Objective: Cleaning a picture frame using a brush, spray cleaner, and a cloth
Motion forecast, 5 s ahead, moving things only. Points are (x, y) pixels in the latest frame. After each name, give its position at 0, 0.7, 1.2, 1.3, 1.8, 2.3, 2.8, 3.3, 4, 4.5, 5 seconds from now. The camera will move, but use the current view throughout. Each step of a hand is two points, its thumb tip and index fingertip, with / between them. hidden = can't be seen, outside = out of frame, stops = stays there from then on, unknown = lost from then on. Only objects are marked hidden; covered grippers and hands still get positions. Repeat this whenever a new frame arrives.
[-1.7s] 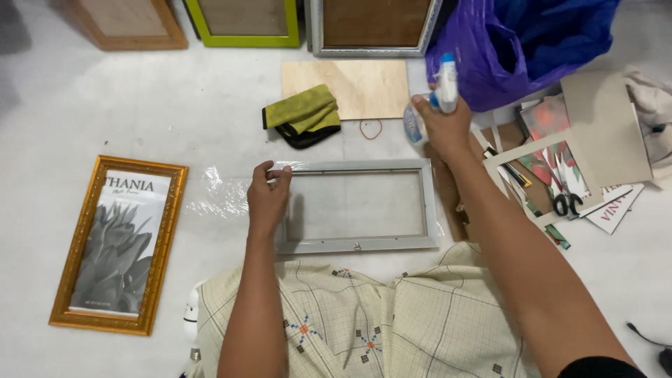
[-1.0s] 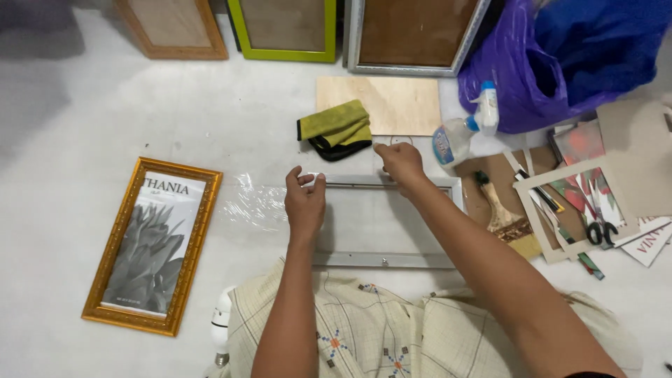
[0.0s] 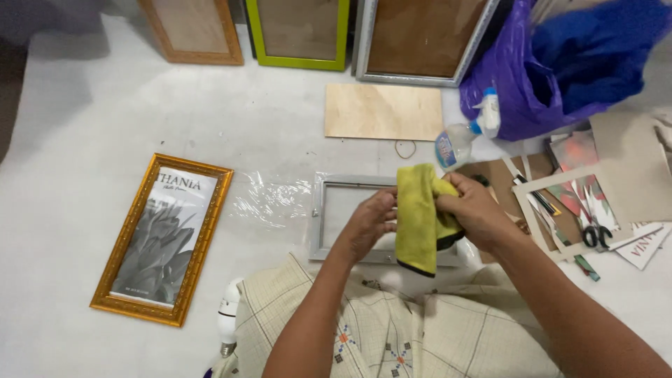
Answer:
yellow-green cloth with black trim: (422, 215) (394, 213) (410, 207) (415, 215) (423, 229) (402, 219) (371, 217) (368, 203) (369, 235) (372, 223) (371, 213)
left hand: (392, 195)/(404, 189) (398, 211)/(395, 212) (416, 218)/(415, 207) (418, 217)/(408, 200) (410, 204)/(404, 201) (321, 175)/(305, 169) (318, 172)/(301, 167) (321, 174)/(304, 169) (329, 180)/(315, 176) (329, 183)/(318, 178) (326, 184)/(318, 179)
right hand: (433, 205)/(434, 194) (413, 232)/(399, 214) (414, 226)/(416, 203) (425, 221)/(416, 200) (414, 224)/(411, 213) (409, 228)/(396, 209) (355, 226)/(347, 220) (349, 206)/(344, 203) (348, 249)/(347, 248) (349, 232)/(345, 228) (345, 220)/(339, 212)

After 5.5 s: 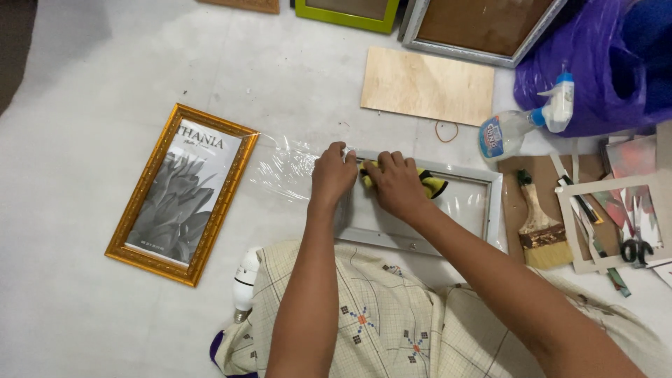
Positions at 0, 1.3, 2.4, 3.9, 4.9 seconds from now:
yellow-green cloth with black trim: (402, 180) (427, 217) (448, 216) (417, 213) (424, 195)
left hand: (351, 155)/(343, 150) (356, 154)/(344, 149) (361, 153)/(342, 147) (415, 223)/(426, 205) (447, 187)/(449, 179)
right hand: (375, 178)/(368, 164) (401, 221)/(389, 200) (424, 218)/(422, 214) (541, 170)/(536, 169) (557, 174)/(545, 179)

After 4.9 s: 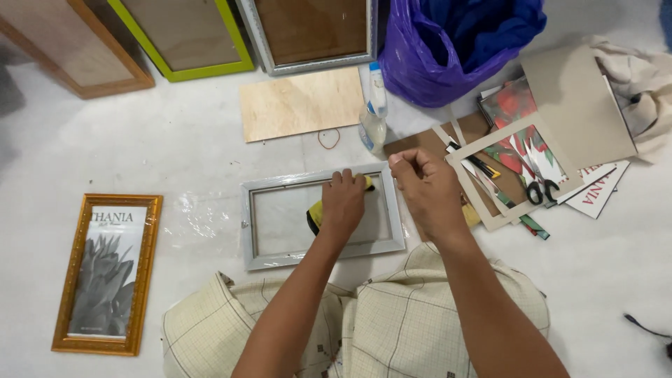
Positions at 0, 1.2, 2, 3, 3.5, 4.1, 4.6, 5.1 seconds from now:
yellow-green cloth with black trim: (338, 203) (352, 233) (342, 224) (338, 230) (338, 239) (316, 237) (313, 237) (306, 244)
left hand: (357, 188)/(356, 181) (371, 230)/(377, 218) (367, 222)/(371, 210) (362, 222)/(363, 208) (357, 240)/(363, 232) (333, 238)/(341, 231) (330, 233)/(338, 228) (325, 242)/(327, 237)
right hand: (392, 160)/(389, 167) (398, 147)/(395, 155) (374, 170)/(375, 173) (367, 182)/(371, 182) (365, 182)/(368, 182) (359, 186)/(364, 189) (355, 187)/(359, 188) (356, 193)/(360, 192)

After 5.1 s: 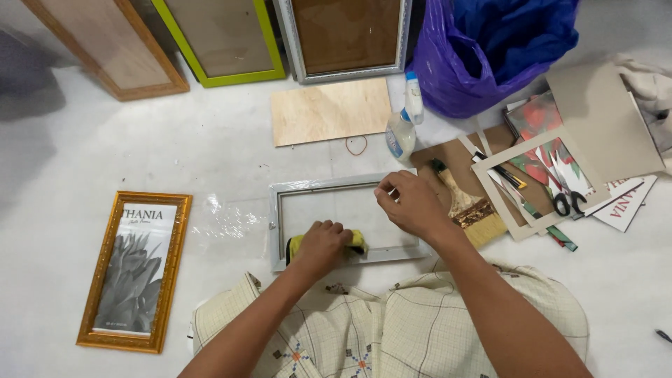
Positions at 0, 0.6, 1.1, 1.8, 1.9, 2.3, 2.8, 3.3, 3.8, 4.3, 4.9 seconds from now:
yellow-green cloth with black trim: (324, 245) (308, 224) (324, 216) (329, 210) (329, 209) (325, 216) (343, 209) (327, 205) (356, 221) (386, 216) (347, 234)
left hand: (343, 243)/(346, 239) (325, 224)/(327, 220) (291, 232)/(282, 210) (301, 228)/(290, 206) (299, 225)/(286, 204) (265, 218)/(240, 201) (265, 217)/(241, 201) (268, 210)/(244, 196) (271, 209)/(249, 197) stops
right hand: (379, 193)/(383, 193) (342, 245)/(334, 213) (351, 237)/(353, 215) (349, 234)/(346, 206) (347, 238)/(343, 202) (344, 226)/(339, 220) (326, 222)/(312, 201) (306, 220)/(293, 202) (336, 233)/(321, 217) (373, 233)/(358, 209) (351, 248)/(331, 234)

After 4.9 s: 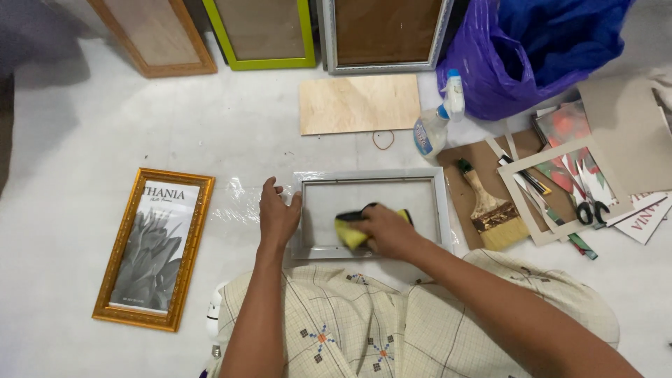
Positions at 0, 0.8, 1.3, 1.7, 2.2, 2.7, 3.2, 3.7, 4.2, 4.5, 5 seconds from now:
yellow-green cloth with black trim: (368, 226) (390, 203) (400, 193) (400, 195) (385, 220) (409, 207) (415, 217) (413, 207) (362, 218) (368, 204) (371, 204)
right hand: (371, 240)/(352, 225) (393, 220)/(377, 199) (398, 207)/(389, 185) (396, 208)/(384, 187) (393, 233)/(372, 221) (402, 214)/(405, 200) (402, 209)/(417, 196) (404, 204)/(413, 191) (368, 234)/(352, 212) (369, 224)/(364, 206) (376, 222)/(367, 205)

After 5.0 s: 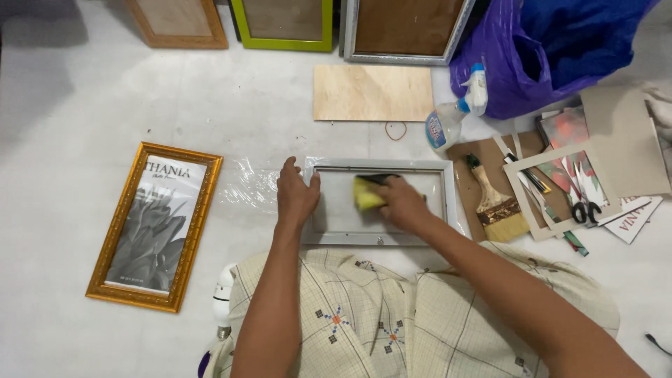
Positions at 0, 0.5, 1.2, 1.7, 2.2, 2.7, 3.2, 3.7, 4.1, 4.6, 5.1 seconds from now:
yellow-green cloth with black trim: (379, 193) (373, 222) (338, 180) (365, 207) (409, 193) (406, 209) (385, 195) (369, 135) (387, 113) stops
left hand: (316, 176)/(294, 160) (312, 174)/(291, 159) (308, 178)/(294, 159) (306, 177)/(292, 158) (310, 180)/(295, 162) (321, 176)/(298, 161) (385, 204)/(371, 189) (376, 127)/(364, 136) (394, 105)/(355, 121) (296, 206)/(282, 196) (341, 206)/(326, 188)
right hand: (384, 211)/(376, 194) (383, 238)/(364, 221) (343, 196)/(329, 176) (373, 223)/(353, 203) (412, 211)/(398, 195) (421, 219)/(403, 205) (397, 191)/(387, 182) (403, 195)/(402, 176) (407, 191)/(407, 174) (402, 208)/(406, 190) (402, 223)/(405, 203)

